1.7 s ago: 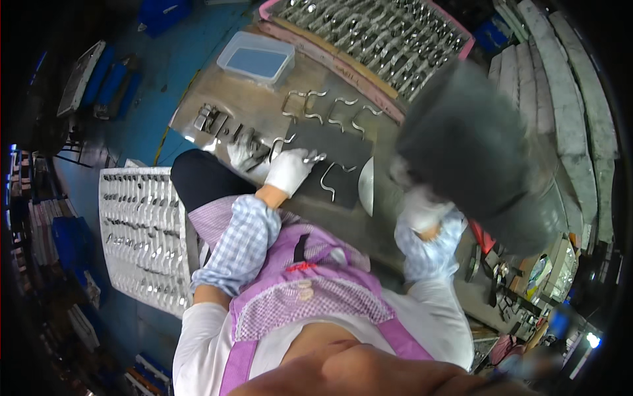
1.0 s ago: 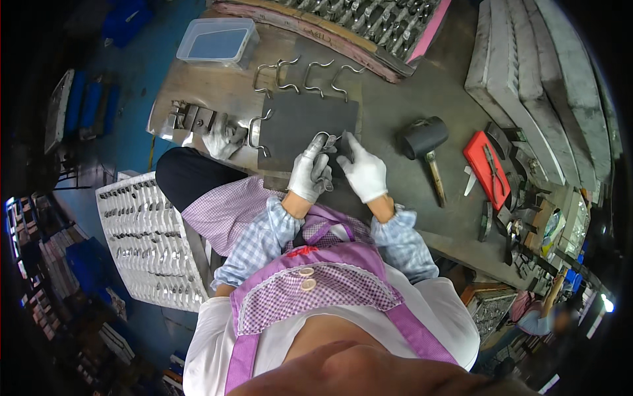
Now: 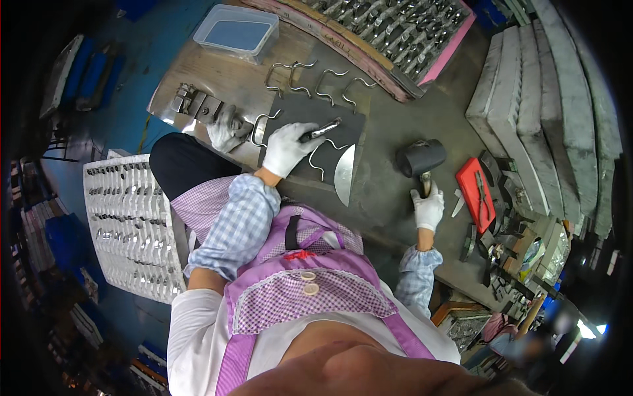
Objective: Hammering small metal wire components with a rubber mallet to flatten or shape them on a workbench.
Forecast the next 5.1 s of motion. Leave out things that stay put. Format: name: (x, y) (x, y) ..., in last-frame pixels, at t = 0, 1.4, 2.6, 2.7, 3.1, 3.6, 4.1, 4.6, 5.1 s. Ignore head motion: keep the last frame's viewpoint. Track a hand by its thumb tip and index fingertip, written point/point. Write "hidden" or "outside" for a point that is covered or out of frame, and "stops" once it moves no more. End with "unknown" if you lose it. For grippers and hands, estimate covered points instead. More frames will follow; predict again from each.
black rubber mallet: (422, 163) (409, 152) (404, 132) (420, 117) (390, 165) (413, 163) stops
half-moon metal gauge plate: (344, 175) (341, 178) (346, 175) (346, 175) (346, 175) (356, 155) (351, 163) (334, 170) (324, 178)
bent metal handle: (320, 131) (323, 171) (321, 130) (323, 130) (321, 127) (322, 170) (320, 171) (319, 157) (315, 160)
left hand: (325, 137)/(316, 129) (313, 150)/(325, 161) (318, 143)/(314, 134) (317, 141)/(315, 133) (319, 137)/(314, 132) (318, 147)/(333, 165) (308, 149)/(325, 162) (310, 156)/(314, 168) (303, 160)/(309, 163)
right hand: (419, 184)/(429, 179) (327, 177)/(350, 147) (399, 152)/(397, 153) (420, 157)/(401, 151) (390, 179)/(395, 173) (331, 173)/(356, 149) (339, 172)/(369, 145) (329, 173)/(349, 145) (317, 184)/(324, 152)

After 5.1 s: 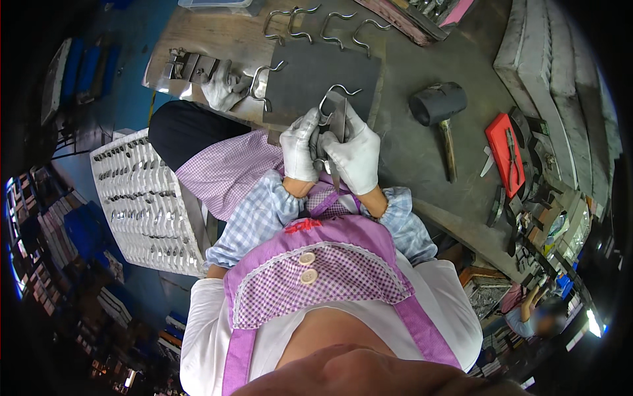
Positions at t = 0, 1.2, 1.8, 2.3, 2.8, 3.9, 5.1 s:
black rubber mallet: (439, 112) (425, 32) (443, 109) (443, 109) (441, 106) (432, 104) (429, 95)
half-moon metal gauge plate: (337, 129) (377, 115) (373, 104) (337, 111) (370, 119) (355, 121) (377, 122)
bent metal handle: (325, 109) (301, 98) stops
bent metal handle: (256, 83) (290, 73) (336, 94) (323, 114) (251, 79) (334, 114) (274, 93)
bent metal handle: (268, 25) (268, 25) (268, 25) (268, 25) (268, 25) (268, 25) (266, 12)
left hand: (313, 110)/(320, 113) (295, 72)/(286, 74) (318, 80)/(341, 98) (315, 101)/(323, 100) (261, 81)/(270, 86) (324, 97)/(339, 105) (277, 23)/(265, 22)
right hand: (329, 136)/(336, 100) (412, 80)/(405, 95) (377, 127)/(389, 101) (326, 122)/(338, 87) (430, 122)/(450, 111) (346, 126)/(366, 94) (424, 109)/(438, 99)

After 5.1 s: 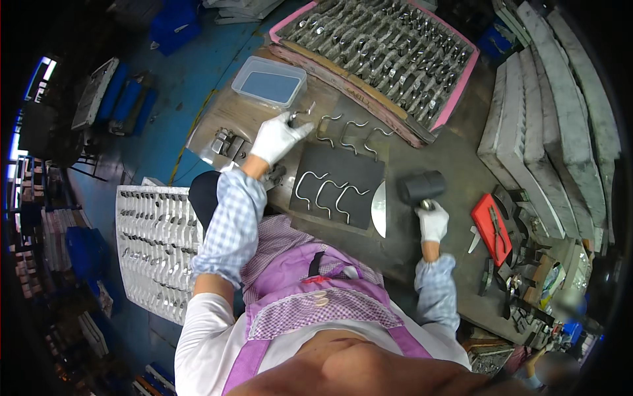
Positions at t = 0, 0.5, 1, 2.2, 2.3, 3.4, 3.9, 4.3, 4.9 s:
black rubber mallet: (422, 189) (392, 177) (434, 195) stops
bent metal handle: (342, 201) (342, 201) hidden (343, 194) (342, 193) (261, 217) (179, 264) (151, 275) (148, 281)
bent metal handle: (301, 115) (315, 150) (357, 200) (315, 178) (315, 177) hidden hidden hidden hidden
left hand: (308, 126)/(298, 122) (314, 152)/(303, 153) (349, 186)/(362, 196) (302, 182)/(307, 169) (305, 182)/(309, 171) (155, 287)/(153, 289) (174, 258)/(189, 249) (156, 273)/(151, 272) (145, 280)/(144, 280)
right hand: (418, 201)/(429, 192) (400, 188)/(402, 182) (359, 211)/(383, 190) (341, 214)/(343, 195) (339, 215)/(340, 198) (285, 211)/(280, 210) (201, 264)/(202, 262) (208, 251)/(187, 254) (332, 200)/(315, 188)

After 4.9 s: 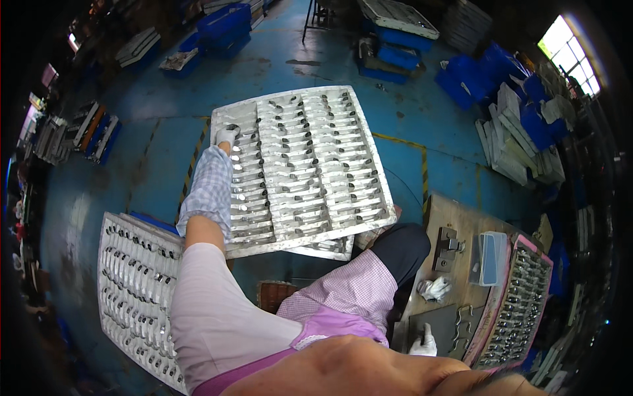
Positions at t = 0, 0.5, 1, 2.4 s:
black rubber mallet: (434, 392) (434, 392) (429, 386) outside
bent metal handle: (466, 309) (466, 309) (462, 304) (429, 360)
left hand: (238, 129)/(235, 127) (364, 165)/(370, 160) (462, 296)/(465, 297) (433, 351)/(421, 360)
right hand: (419, 338)/(427, 324) (408, 338)/(413, 329) (415, 391)/outside (413, 356)/(431, 364)

